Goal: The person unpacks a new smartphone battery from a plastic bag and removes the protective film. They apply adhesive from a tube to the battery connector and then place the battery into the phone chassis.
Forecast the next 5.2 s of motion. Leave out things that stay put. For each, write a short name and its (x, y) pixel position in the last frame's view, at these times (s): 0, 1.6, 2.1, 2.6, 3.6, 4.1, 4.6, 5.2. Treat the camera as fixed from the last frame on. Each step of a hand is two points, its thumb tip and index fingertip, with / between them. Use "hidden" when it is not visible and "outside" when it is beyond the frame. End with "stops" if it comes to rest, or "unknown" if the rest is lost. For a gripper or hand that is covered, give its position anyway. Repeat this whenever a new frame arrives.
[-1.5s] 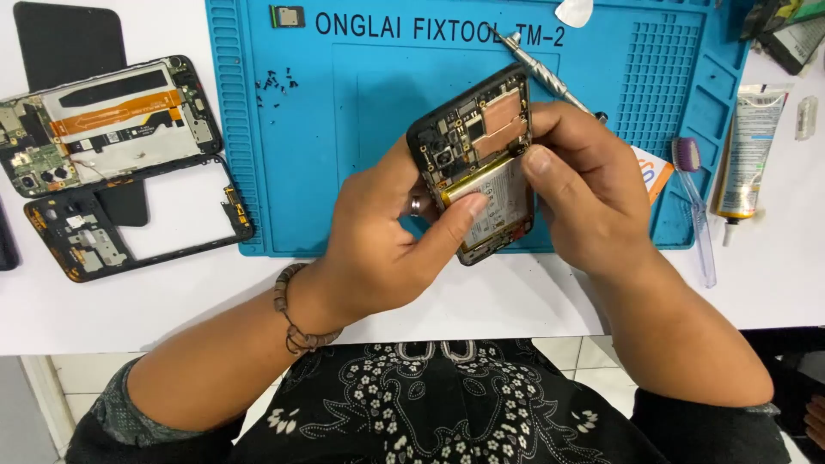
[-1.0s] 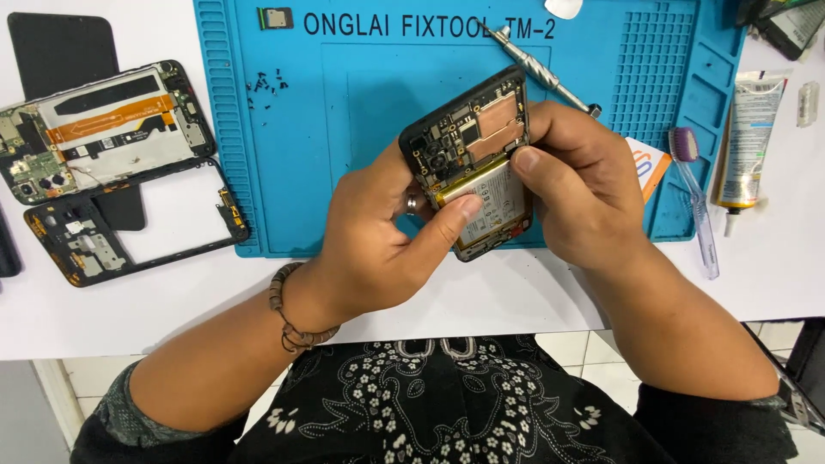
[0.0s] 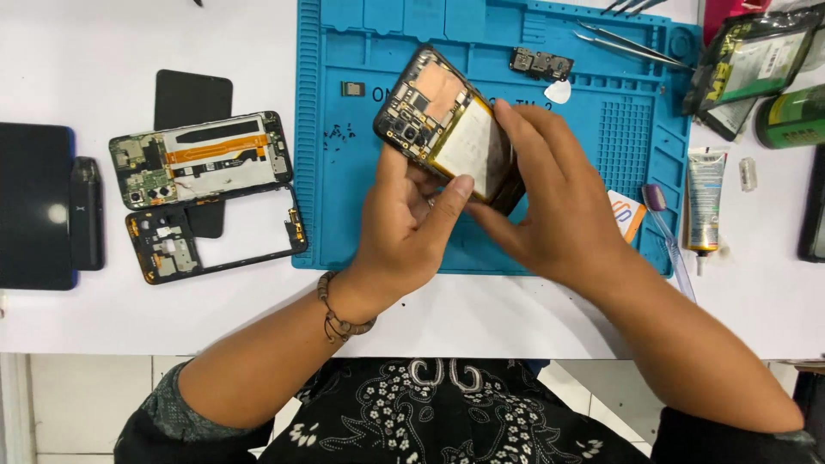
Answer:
opened phone with yellow-edged battery: (449, 131) outside outside outside hidden hidden hidden hidden
black plastic battery bag: (750, 59) hidden hidden (741, 131) (505, 245) (488, 235) (512, 192) (612, 278)
new grey and green battery: (761, 64) hidden hidden (699, 159) (472, 261) (467, 257) (486, 215) (550, 269)
left hand: (465, 182)/(440, 119) (484, 191)/(474, 126) (485, 198)/(479, 137) (514, 244)/(496, 151) (486, 204)/(491, 206) (473, 196)/(483, 204) (441, 173)/(443, 156) (484, 246)/(487, 199)

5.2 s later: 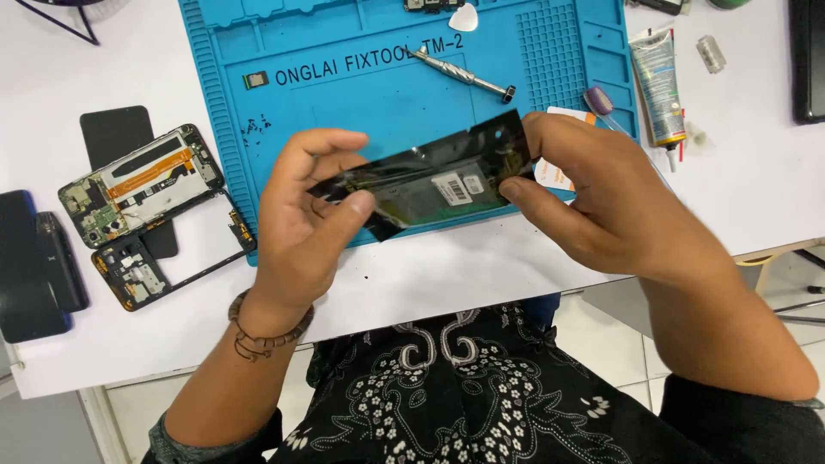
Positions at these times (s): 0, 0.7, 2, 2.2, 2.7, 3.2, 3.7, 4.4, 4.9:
black plastic battery bag: (432, 178) (450, 241) (433, 221) (433, 221) (456, 239) (439, 259) (435, 261) (432, 267) (433, 270)
new grey and green battery: (438, 196) (458, 243) (441, 223) (441, 224) (462, 243) (444, 261) (440, 263) (439, 270) (440, 272)
razor blade: (710, 54) (710, 54) (706, 52) (711, 50) (624, 108) (494, 195) (492, 195) (492, 198) hidden
left hand: (364, 191)/(357, 143) (455, 189)/(447, 200) (437, 163)/(449, 162) (439, 166)/(453, 163) (450, 186)/(466, 167) (462, 194)/(462, 197) stops
right hand: (510, 181)/(507, 182) (496, 194)/(497, 209) (711, 68)/(724, 47) (714, 65)/(728, 44) (566, 171)/(589, 163) (500, 195)/(512, 190) (497, 194)/(512, 193) (494, 190)/(509, 197) (495, 190)/(503, 198)

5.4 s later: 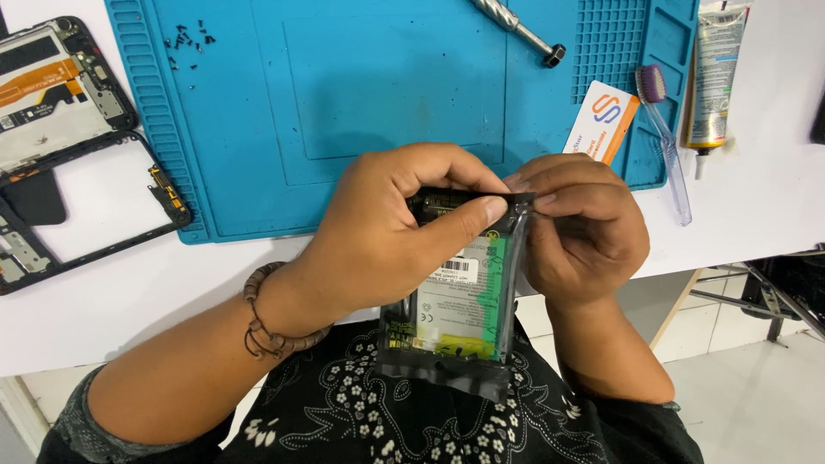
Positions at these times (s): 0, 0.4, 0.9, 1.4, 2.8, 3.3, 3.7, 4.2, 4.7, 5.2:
black plastic battery bag: (454, 291) (459, 286) (456, 287) (457, 286) (469, 274) (470, 275) (469, 241) (513, 226) (504, 249) (495, 169)
new grey and green battery: (462, 295) (467, 290) (464, 291) (465, 289) (479, 281) (479, 281) (477, 251) (480, 230) (484, 209) (487, 188)
thin black strip of plastic bag: hidden hidden hidden hidden hidden hidden hidden (522, 193) (425, 130) hidden
left hand: (501, 205)/(505, 200) (490, 198)/(485, 206) (488, 199)/(483, 211) (485, 200)/(483, 210) (473, 204)/(489, 143) (481, 194)/(486, 125) (465, 175)/(490, 145) (525, 210)/(514, 215) (433, 162)/(417, 204) (519, 261)/(463, 136)
right hand: (534, 197)/(548, 206) (530, 198)/(538, 197) (529, 193)/(533, 197) (511, 195)/(518, 203) (509, 190)/(524, 196) (498, 187)/(514, 190) (571, 150)/(583, 151) (504, 197)/(517, 198) (521, 211)/(516, 225) (564, 163)/(579, 157)

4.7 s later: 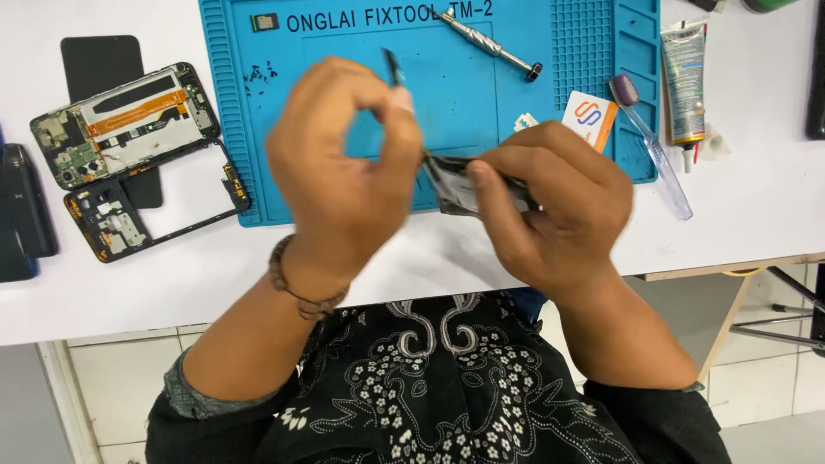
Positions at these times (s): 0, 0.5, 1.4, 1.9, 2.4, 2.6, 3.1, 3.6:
black plastic battery bag: (474, 187) (476, 144) (457, 160) (406, 142) (593, 107) (807, 95) outside (762, 123)
new grey and green battery: (469, 174) (471, 160) (469, 172) (554, 135) (784, 230) outside (798, 212) (573, 149)
left hand: (402, 97)/(398, 136) (495, 209)/(434, 98) (444, 180)/(435, 153) (398, 157)/(384, 129) (569, 85)/(575, 58) (766, 89)/(795, 24) outside (568, 129)/(566, 119)
right hand: (483, 154)/(483, 168) (530, 135)/(542, 129) (529, 161)/(525, 157) (610, 121)/(619, 126) (748, 244)/(774, 221) (792, 264)/(810, 247) (786, 239)/(802, 220) (782, 178)/(816, 88)

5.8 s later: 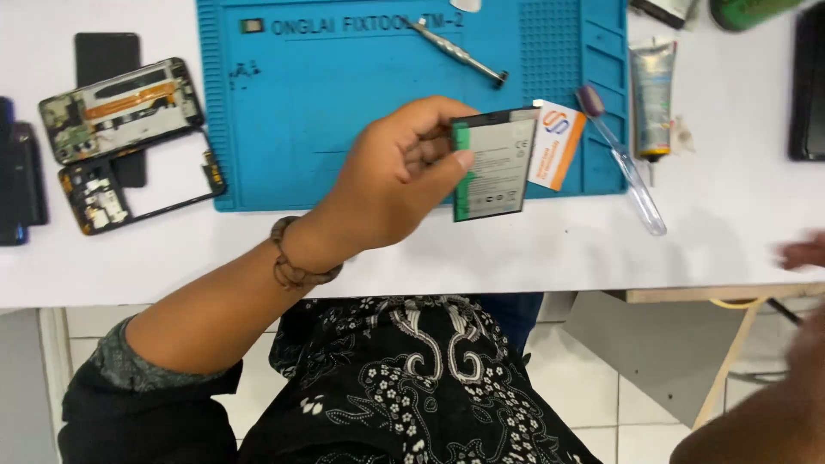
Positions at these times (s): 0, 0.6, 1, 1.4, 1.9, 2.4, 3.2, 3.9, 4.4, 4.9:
new grey and green battery: (494, 165) (446, 87) (409, 116) (294, 35) (127, 63) (131, 54) (146, 22) (433, 48) (437, 74) (472, 93)
phone chassis with orange flex cable: (121, 110) (121, 110) (121, 110) (121, 110) (109, 120) (105, 119) (119, 118) (354, 119) (368, 120) (381, 125)
black phone midframe: (142, 182) (142, 182) (142, 182) (142, 182) (127, 186) (120, 183) (123, 192) (355, 195) (367, 194) (374, 198)
left hand: (467, 155)/(485, 133) (7, 120)/outside (90, 135)/(56, 72) (59, 225)/outside (88, 233)/(41, 205) (57, 222)/(57, 236) (35, 243)/(50, 242) (294, 222)/(288, 225) (315, 218)/(308, 212) (372, 141)/(372, 145)

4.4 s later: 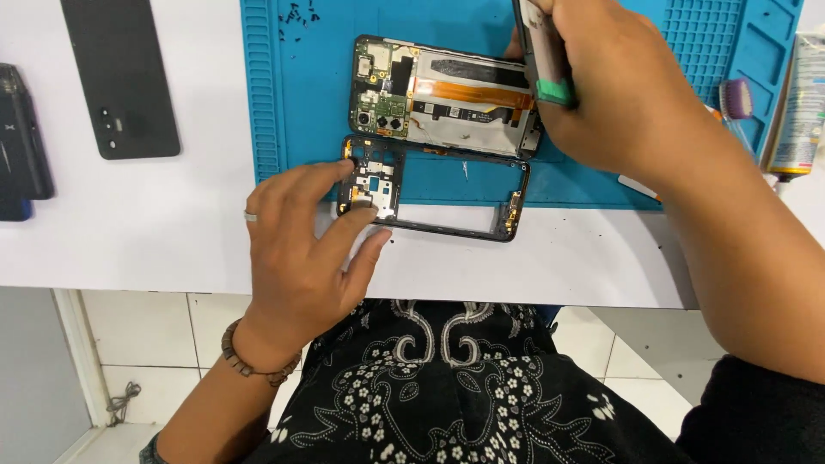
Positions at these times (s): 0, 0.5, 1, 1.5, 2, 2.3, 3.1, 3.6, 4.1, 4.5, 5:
new grey and green battery: (545, 49) (587, 79) (636, 84) (634, 81) (603, 67) (584, 68) (538, 91) (525, 64) (514, 95) (509, 104) (503, 105)
phone chassis with orange flex cable: (445, 98) (460, 106) (460, 106) (460, 106) (455, 91) (451, 102) (443, 98) stops
left hand: (384, 223)/(373, 213) (455, 130)/(456, 135) (471, 115)/(458, 135) (231, 270)/(234, 261) (266, 309)/(256, 329) (283, 313)/(269, 323) (308, 243)/(311, 183) (486, 87)/outside (495, 121)/(531, 25) (497, 125)/(533, 38) (498, 125)/(523, 30)
right hand: (547, 96)/(528, 44) (590, 107)/(576, 57) (608, 71)/(610, 53) (596, 88)/(596, 60) (549, 105)/(588, 20) (533, 114)/(578, 18) (477, 168)/(559, 14) (548, 52)/outside (536, 48)/(550, 46) (544, 42)/(554, 52) (524, 53)/(539, 65)

